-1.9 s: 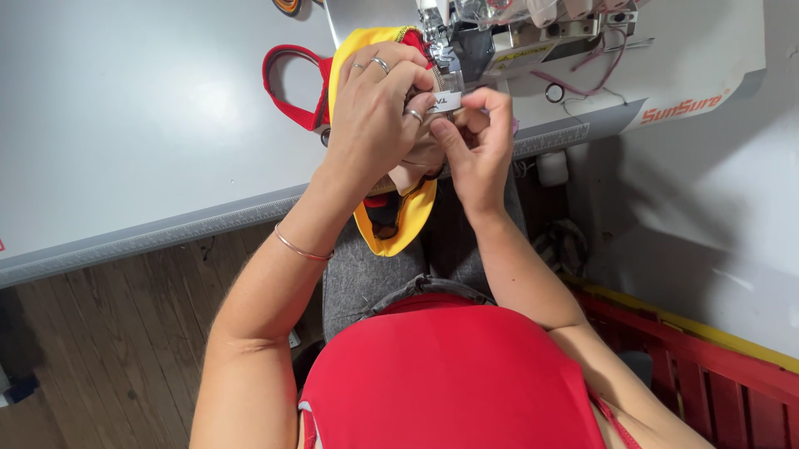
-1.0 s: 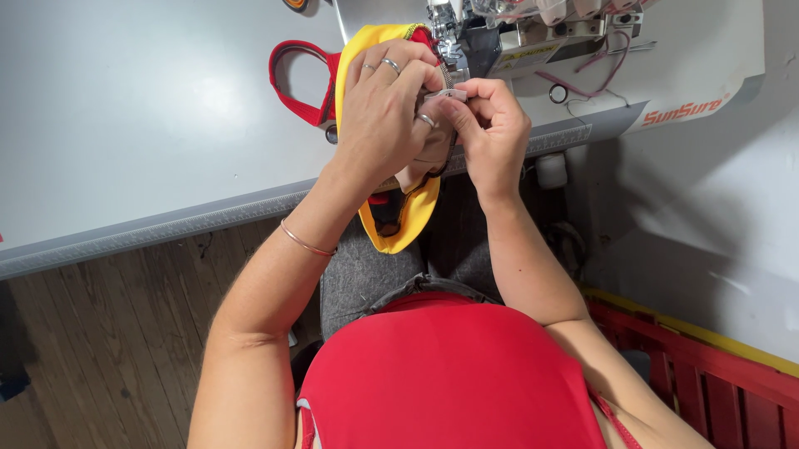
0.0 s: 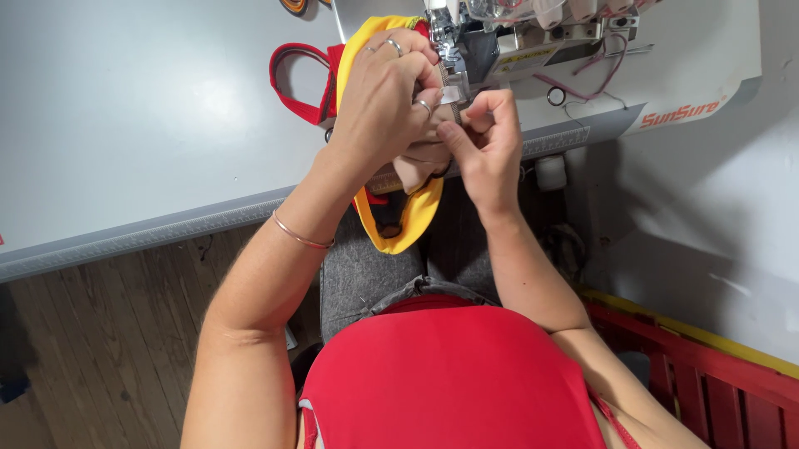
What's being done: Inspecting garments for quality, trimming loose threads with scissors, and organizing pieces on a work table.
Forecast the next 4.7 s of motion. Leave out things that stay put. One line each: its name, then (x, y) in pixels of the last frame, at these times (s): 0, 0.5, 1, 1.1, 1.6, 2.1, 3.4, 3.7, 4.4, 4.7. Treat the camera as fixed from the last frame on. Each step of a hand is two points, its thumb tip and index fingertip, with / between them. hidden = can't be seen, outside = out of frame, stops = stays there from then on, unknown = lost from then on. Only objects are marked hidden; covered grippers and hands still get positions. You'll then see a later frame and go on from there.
red and yellow bikini top: (385, 140) (388, 138) (389, 134) (389, 134) (391, 122) (395, 123) (386, 111) (390, 115) (392, 117) (384, 115)
left hand: (432, 94)/(428, 97) (426, 101)/(417, 92) (429, 106)/(424, 70) (431, 107)/(423, 74) (426, 103)/(416, 60) (430, 107)/(421, 46) (421, 90)/(425, 11) (422, 91)/(415, 1) (427, 79)/outside (429, 79)/outside
right hand: (440, 123)/(467, 120) (444, 129)/(450, 120) (452, 128)/(452, 105) (453, 127)/(452, 106) (449, 126)/(449, 103) (456, 131)/(450, 108) (445, 122)/(443, 99) (437, 141)/(447, 122) (430, 159)/(443, 141) (429, 154)/(439, 139)

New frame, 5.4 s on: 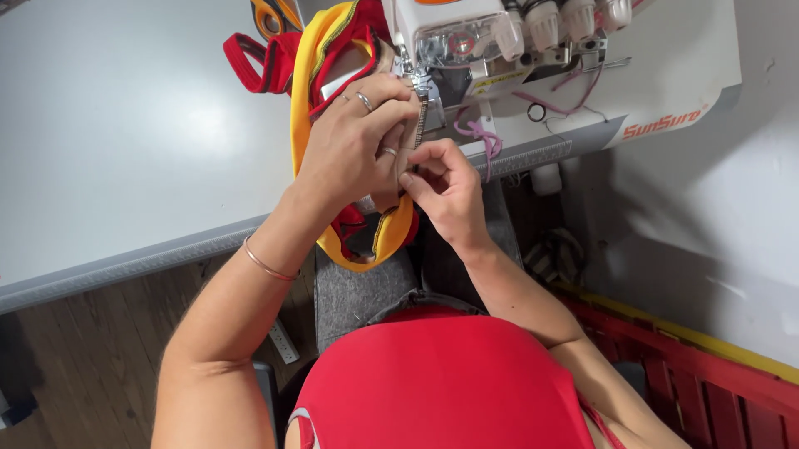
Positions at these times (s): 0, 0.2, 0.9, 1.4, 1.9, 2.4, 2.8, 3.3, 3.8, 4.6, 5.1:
red and yellow bikini top: (350, 125) (347, 128) (348, 134) (347, 157) (355, 160) (380, 191) (377, 185) (361, 166) (355, 176) (351, 190) (366, 184)
orange-handled scissors: (271, 15) (271, 15) (271, 15) (271, 15) (271, 15) outside (212, 10) (480, 171) (454, 163) (426, 206) (431, 201)
small white garment label: hidden hidden hidden (342, 18) (368, 98) (372, 109) (375, 116) (357, 102) (334, 104) (363, 136) (377, 129)
left hand: (398, 119)/(413, 118) (403, 115)/(414, 114) (384, 74)/(392, 48) (345, 75)/(348, 43) (346, 76)/(372, 50) (358, 122)/(352, 103) (366, 108)/(354, 107) (347, 86)/(359, 83) (299, 95)/(312, 92) (341, 86)/(347, 92) (339, 76)/(342, 83)
right hand: (402, 177)/(413, 165) (405, 172)/(413, 160) (412, 153)/(397, 87) (403, 153)/(366, 90) (433, 144)/(414, 148) outside (255, 23)/outside (517, 189)/(494, 155) (481, 189)/(465, 146) (475, 215)/(447, 206) (465, 224)/(450, 189)

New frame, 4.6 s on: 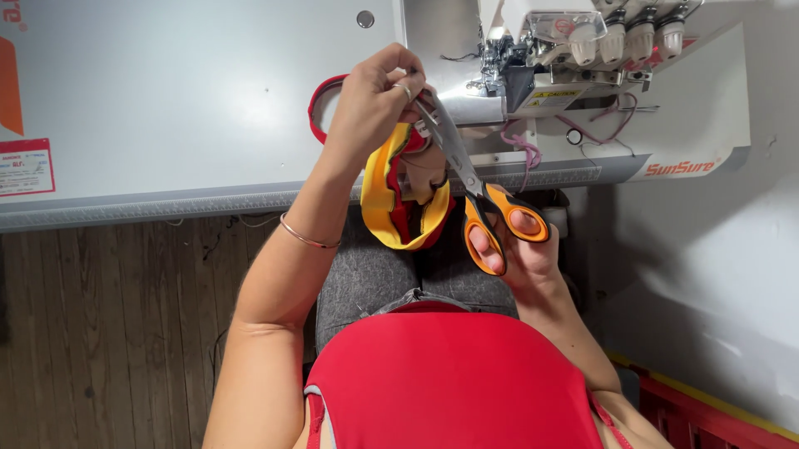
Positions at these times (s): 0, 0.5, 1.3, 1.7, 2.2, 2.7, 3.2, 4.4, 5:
red and yellow bikini top: (402, 175) (420, 169) (315, 159) (290, 175) (337, 166) (360, 177) (369, 172) (280, 210) (224, 247)
orange-handled scissors: (477, 193) (488, 183) (387, 130) (350, 114) (356, 126) (364, 141) stops
small white garment label: (424, 127) (441, 121) hidden hidden (338, 70) (348, 109) (359, 117) hidden (212, 211)
left hand: (416, 79)/(420, 85) (420, 68)/(421, 75) (231, 34)/(245, 28) (221, 59)/(242, 50) (280, 36)/(283, 14) (333, 89)/(337, 92) (294, 68)/(271, 39) (277, 139)/(249, 149) (170, 224)/(182, 239)
right hand: (513, 217)/(484, 209) (507, 219)/(493, 190) (409, 153)/(404, 144) (349, 124)/(345, 97) (382, 96)/(374, 101) (377, 122)/(375, 104) (381, 94)/(375, 95) (379, 47)/outside (233, 184)/(214, 183)

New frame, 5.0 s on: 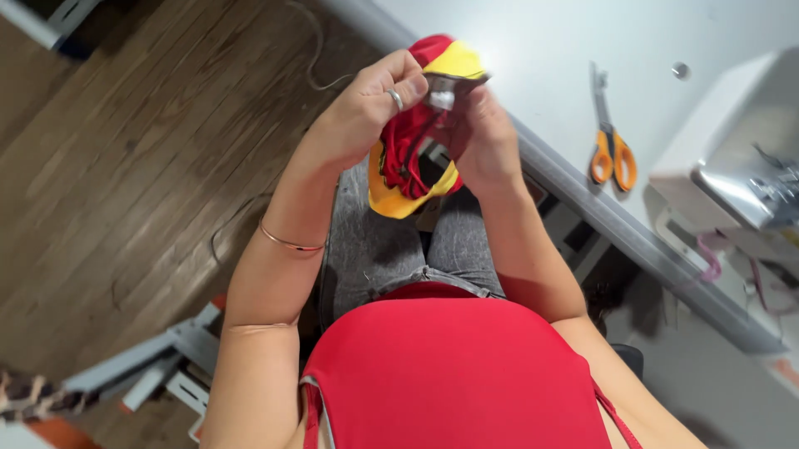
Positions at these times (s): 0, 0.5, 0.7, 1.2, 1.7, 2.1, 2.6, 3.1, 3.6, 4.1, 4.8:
red and yellow bikini top: (418, 131) (295, 110) (251, 109) (198, 247) (143, 248) (156, 185) (247, 128) (202, 120) (148, 181) (89, 228) outside
small white garment label: (441, 99) (323, 113) (285, 112) hidden hidden hidden hidden hidden hidden hidden hidden
left hand: (425, 80)/(415, 98) (290, 149)/(284, 159) (242, 179)/(224, 179) (122, 250)/(118, 278) (96, 317)/(80, 302) (62, 316)/(59, 299) (106, 226)/(113, 188) (76, 193)/(88, 183) (157, 329)/(151, 313) (177, 351)/(175, 350) outside
right hand: (470, 94)/(442, 81) (322, 88)/(313, 33) (290, 106)/(275, 27) (231, 229)/(227, 219) (133, 176)/(126, 185) (224, 42)/(191, 43) (396, 21)/(389, 2) outside (151, 13)/(147, 33) outside outside

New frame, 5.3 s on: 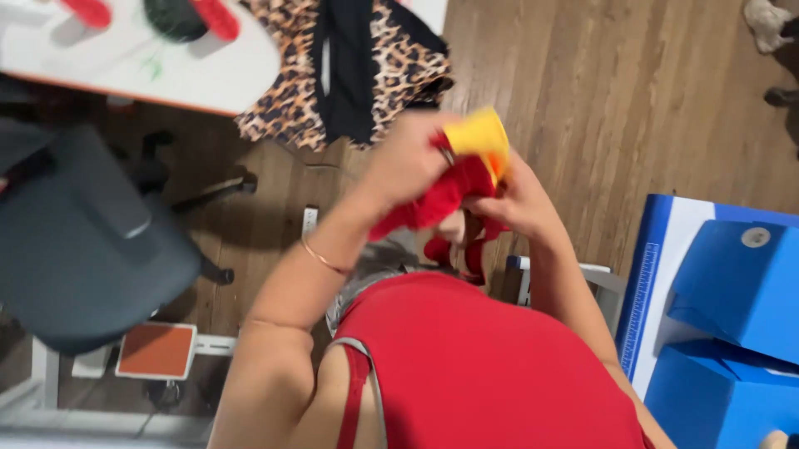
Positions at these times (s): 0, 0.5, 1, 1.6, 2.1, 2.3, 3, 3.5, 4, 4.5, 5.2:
red and yellow bikini top: (459, 175) (507, 18) outside outside outside outside outside outside outside outside outside
left hand: (458, 152)/(481, 135) outside outside outside outside outside outside outside outside outside outside
right hand: (465, 206)/(474, 155) (605, 94)/(602, 89) outside outside outside outside outside outside outside outside outside

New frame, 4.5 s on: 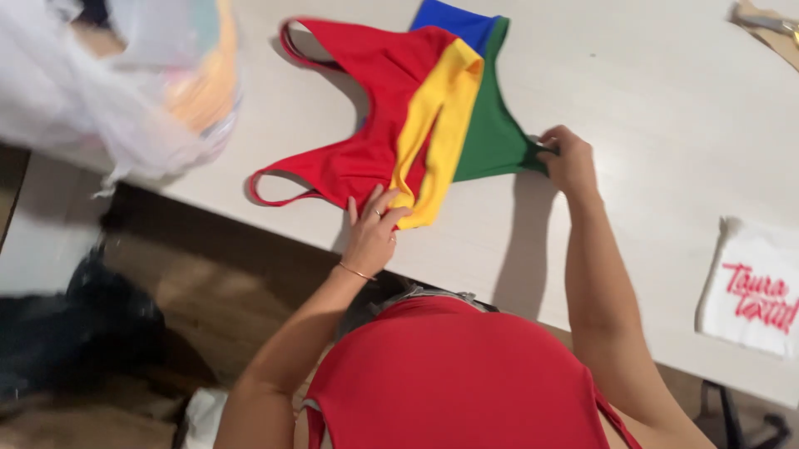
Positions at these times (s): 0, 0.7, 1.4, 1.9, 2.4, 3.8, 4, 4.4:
red and yellow bikini top: (381, 118) (515, 51) outside outside outside outside outside outside
blue and green bikini bottom: (484, 112) (571, 152) (533, 178) stops
left hand: (394, 227)/(408, 212) (433, 45)/(445, 47) outside (480, 0)/outside outside outside outside outside
right hand: (537, 157)/(542, 138) (634, 169)/(666, 148) outside outside outside outside outside (736, 93)/(741, 76)

